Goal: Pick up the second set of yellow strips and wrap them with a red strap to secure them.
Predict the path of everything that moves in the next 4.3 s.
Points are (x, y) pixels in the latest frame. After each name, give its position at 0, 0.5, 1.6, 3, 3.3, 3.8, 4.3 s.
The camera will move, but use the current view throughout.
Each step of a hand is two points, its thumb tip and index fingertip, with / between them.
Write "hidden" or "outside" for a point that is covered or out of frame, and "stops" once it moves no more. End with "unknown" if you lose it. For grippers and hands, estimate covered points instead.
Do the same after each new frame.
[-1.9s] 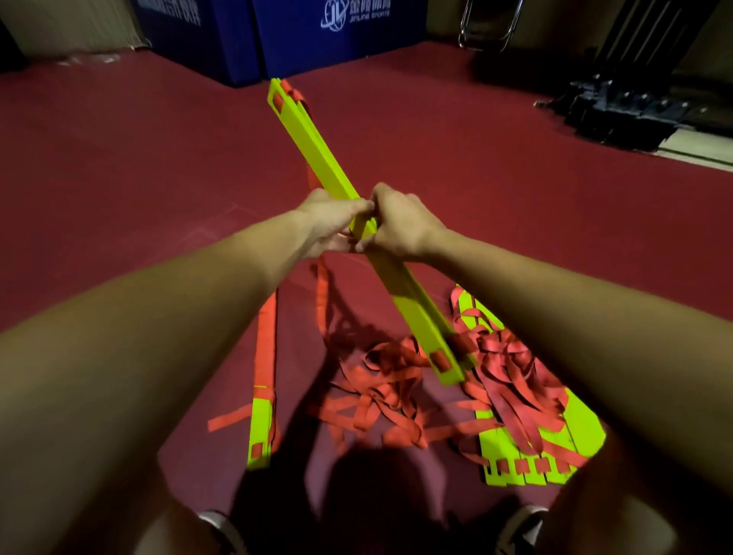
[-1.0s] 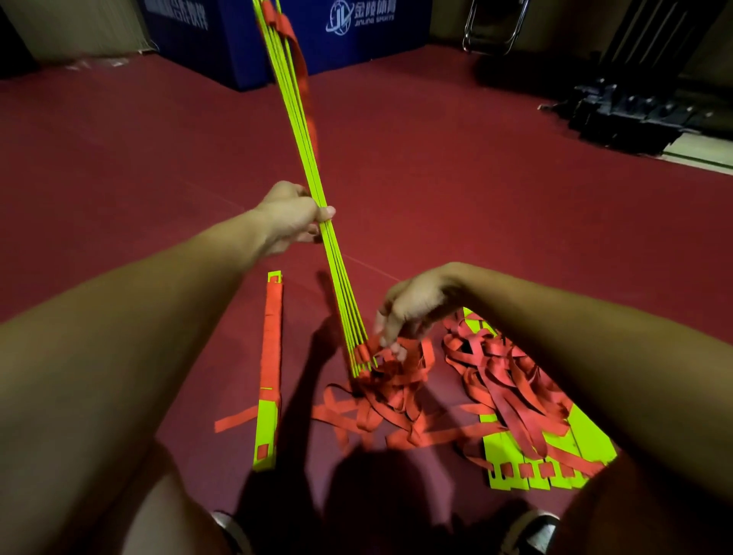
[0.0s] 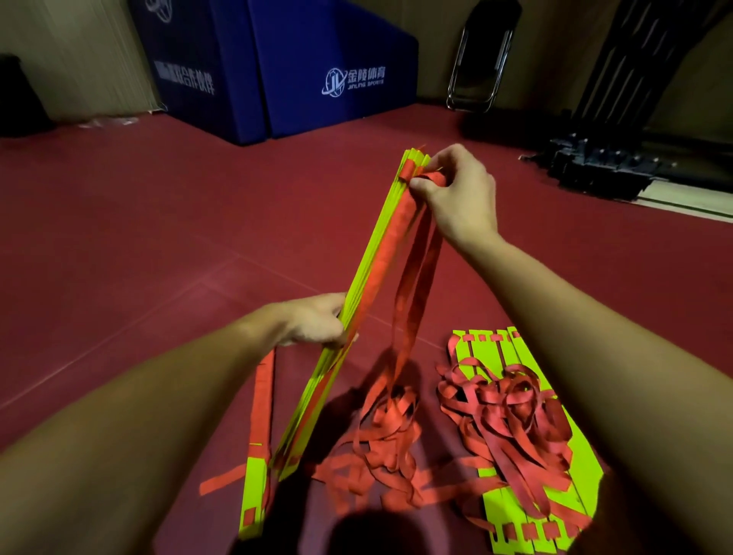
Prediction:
bundle of yellow strips: (353, 309) (357, 308) (357, 321) (341, 324) (336, 322) (347, 320) (365, 315)
red strap: (399, 355) (404, 343) (387, 343) (374, 346) (378, 348) (392, 345) (394, 335)
left hand: (345, 346)/(357, 329) (368, 282)/(379, 263) (371, 255)/(372, 249) (362, 274)/(366, 263) (367, 277)/(369, 265) (358, 273)/(370, 256) (371, 259)/(372, 232)
right hand: (409, 182)/(426, 171) (378, 196)/(394, 212) (357, 215)/(384, 220) (367, 240)/(375, 248) (373, 242)/(379, 253) (371, 237)/(376, 244) (360, 224)/(367, 234)

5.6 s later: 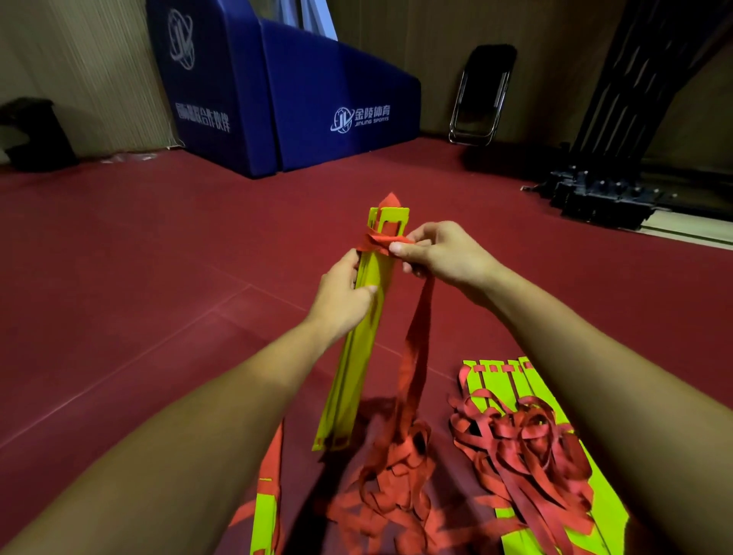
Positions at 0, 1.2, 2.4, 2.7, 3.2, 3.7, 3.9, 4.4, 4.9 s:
bundle of yellow strips: (363, 320) (371, 339) (362, 337) (365, 331) (356, 330) (367, 323) (362, 312) (368, 313) (362, 321)
left hand: (375, 291)/(382, 261) (392, 297)/(388, 247) (394, 294)/(369, 265) (382, 286)/(346, 269) (380, 288)/(390, 258) (370, 296)/(366, 264) (386, 289)/(370, 259) (378, 299)/(380, 282) (363, 305)/(381, 292)
right hand: (390, 248)/(400, 250) (369, 250)/(399, 269) (376, 245)/(401, 267) (368, 245)/(388, 269) (376, 248)/(384, 264) (378, 255)/(386, 259) (380, 242)/(399, 261) (379, 250)/(388, 266) (378, 252)/(397, 269)

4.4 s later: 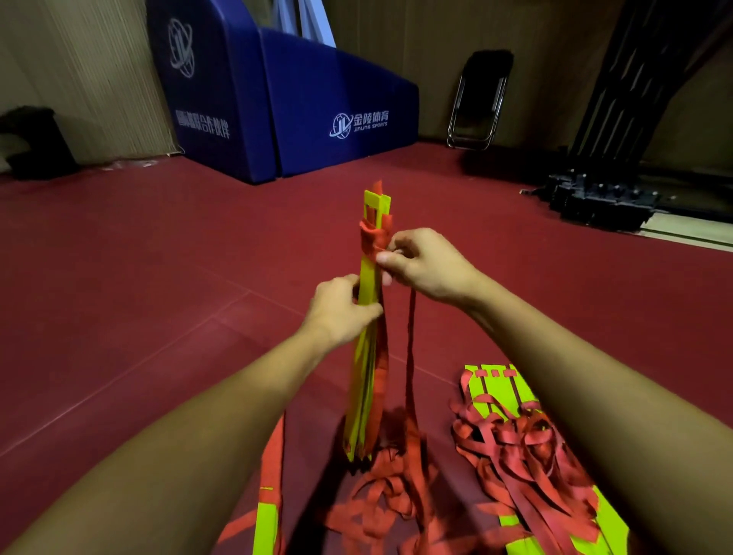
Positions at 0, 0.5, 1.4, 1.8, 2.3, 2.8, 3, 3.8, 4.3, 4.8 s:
bundle of yellow strips: (369, 320) (363, 328) (363, 314) (370, 316) (369, 311) (363, 299) (368, 313) (364, 306) (370, 304) (363, 300)
red strap: (411, 366) (412, 366) (414, 363) (419, 364) (423, 361) (416, 354) (417, 355) (416, 349) (413, 344) (412, 343)
left hand: (379, 306)/(380, 289) (364, 312)/(382, 298) (381, 303)/(392, 287) (391, 302)/(400, 282) (389, 291)/(367, 280) (372, 292)/(386, 259) (372, 302)/(394, 275) (391, 285)/(368, 286) (387, 306)/(391, 279) (392, 306)/(375, 278)
right hand: (379, 257)/(389, 273) (379, 259)/(398, 276) (381, 251)/(386, 253) (384, 256)/(390, 263) (387, 241)/(404, 262) (382, 243)/(397, 260) (378, 249)/(393, 265) (383, 231)/(406, 256) (375, 244)/(387, 253) (381, 241)/(398, 260)

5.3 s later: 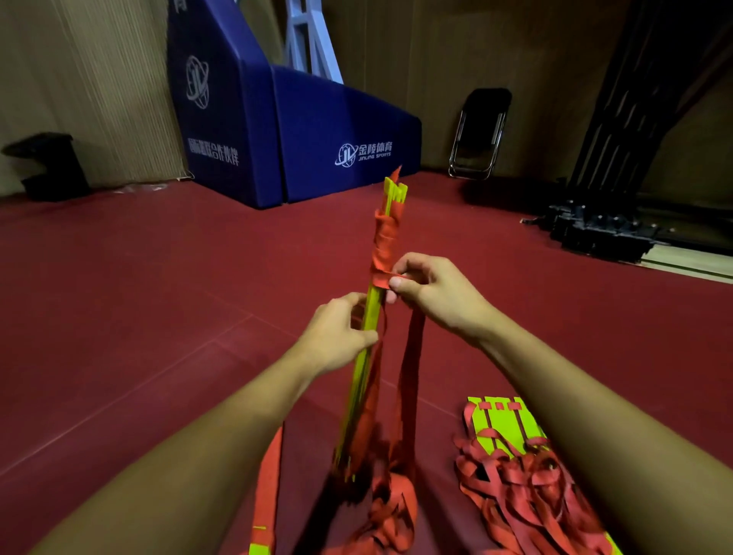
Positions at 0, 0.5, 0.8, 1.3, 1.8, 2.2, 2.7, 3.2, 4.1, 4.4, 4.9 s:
bundle of yellow strips: (370, 326) (374, 327) (376, 344) (375, 326) (376, 326) (371, 325) (379, 330) (374, 312) (381, 315) (375, 305) (378, 326)
left hand: (378, 337)/(381, 305) (378, 330)/(397, 307) (405, 343)/(377, 324) (384, 329)/(386, 315) (397, 331)/(372, 316) (383, 330)/(398, 298) (385, 327)/(394, 307) (388, 327)/(364, 310) (403, 333)/(367, 313) (390, 320)/(364, 302) (402, 346)/(390, 319)
right hand: (389, 282)/(392, 289) (382, 273)/(399, 291) (383, 263)/(415, 291) (396, 277)/(399, 284) (387, 265)/(417, 293) (391, 272)/(396, 275) (393, 265)/(412, 276) (382, 271)/(402, 276) (387, 265)/(405, 274) (386, 270)/(398, 284) (381, 270)/(401, 300)

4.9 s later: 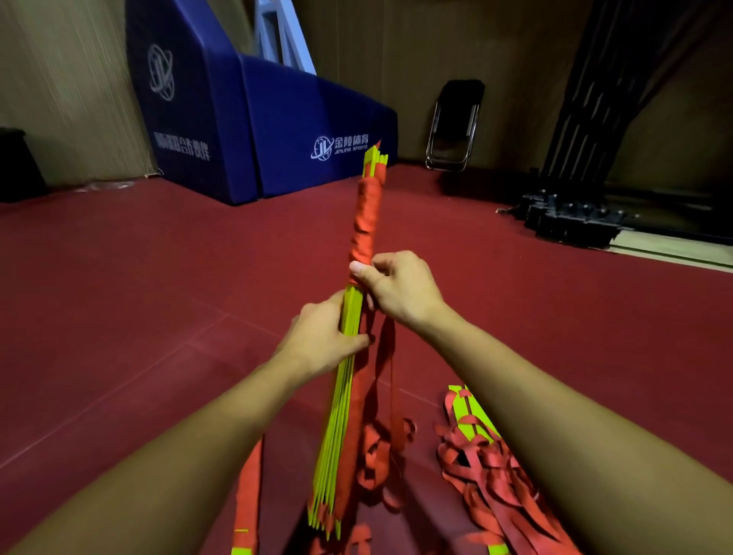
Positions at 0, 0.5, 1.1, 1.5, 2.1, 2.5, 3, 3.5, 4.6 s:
bundle of yellow strips: (350, 320) (340, 300) (348, 311) (348, 303) (349, 298) (348, 300) (356, 292) (347, 295) (318, 290)
red strap: (387, 366) (389, 364) (391, 373) (390, 373) (392, 370) (391, 376) (388, 367) (391, 365) (390, 350)
left hand: (376, 339)/(364, 312) (356, 327)/(359, 313) (371, 325)/(337, 312) (365, 320)/(336, 314) (361, 319)/(359, 297) (345, 316)/(355, 293) (380, 340)/(359, 300) (352, 335)/(359, 289) (334, 277)/(329, 277)
right hand: (352, 263)/(373, 293) (355, 275)/(360, 289) (354, 266)/(374, 285) (360, 273)/(372, 288) (365, 271)/(369, 273) (359, 272)/(368, 277) (352, 255)/(370, 266) (362, 270)/(370, 281) (402, 275)/(390, 267)

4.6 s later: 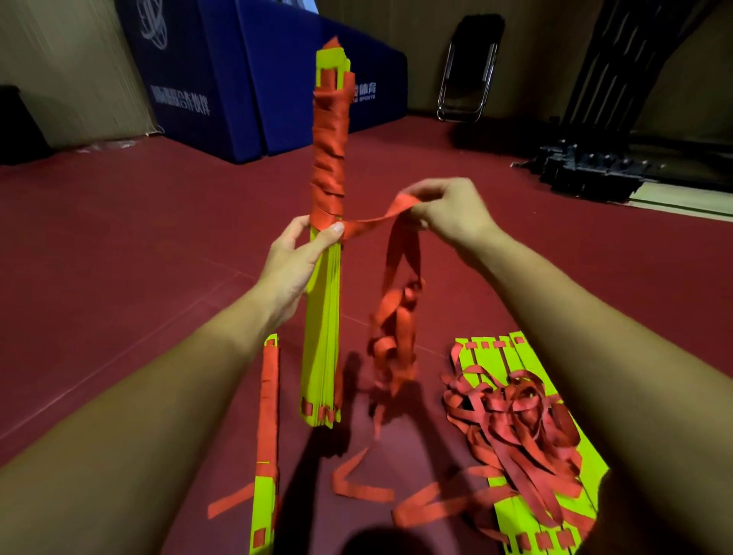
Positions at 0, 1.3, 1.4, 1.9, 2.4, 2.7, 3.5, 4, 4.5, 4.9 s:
bundle of yellow strips: (326, 238) (339, 250) (343, 249) (343, 255) (351, 254) (352, 254) (351, 247) stops
red strap: (399, 298) (394, 320) (405, 323) (389, 324) (396, 323) (402, 322) (393, 316) stops
left hand: (342, 224)/(337, 225) (358, 241)/(359, 229) (371, 256)/(368, 229) (362, 274)/(343, 241) (353, 276)/(366, 247) (355, 273)/(364, 241) (359, 271)/(366, 263) (367, 277)/(357, 267) (370, 280)/(339, 268) (365, 285)/(353, 264)
right hand: (411, 223)/(398, 215) (366, 234)/(371, 243) (369, 231)/(369, 241) (360, 230)/(364, 245) (356, 227)/(369, 242) (357, 220)/(378, 246) (357, 238)/(367, 242) (347, 236)/(359, 233) (354, 218)/(382, 228) (359, 240)/(370, 235)

